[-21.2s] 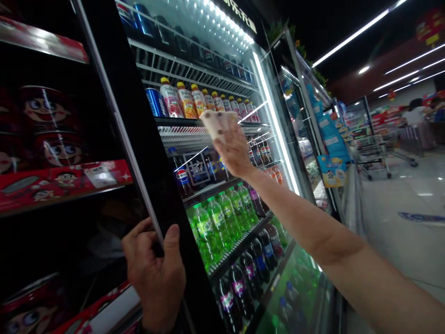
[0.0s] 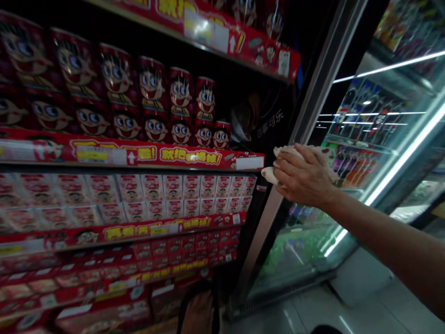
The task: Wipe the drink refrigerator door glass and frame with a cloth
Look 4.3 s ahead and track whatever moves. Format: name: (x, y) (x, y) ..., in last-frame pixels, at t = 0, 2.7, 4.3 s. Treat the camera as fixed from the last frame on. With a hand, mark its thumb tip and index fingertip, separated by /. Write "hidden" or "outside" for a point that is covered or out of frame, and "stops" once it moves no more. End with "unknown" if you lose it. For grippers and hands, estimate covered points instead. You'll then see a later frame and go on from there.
white cloth with brown dots: (300, 163) (285, 176) outside
left hand: (224, 310)/(220, 289) (222, 308)/(226, 302) outside/(248, 328)
right hand: (276, 181)/(272, 176) (284, 203)/(280, 184) outside

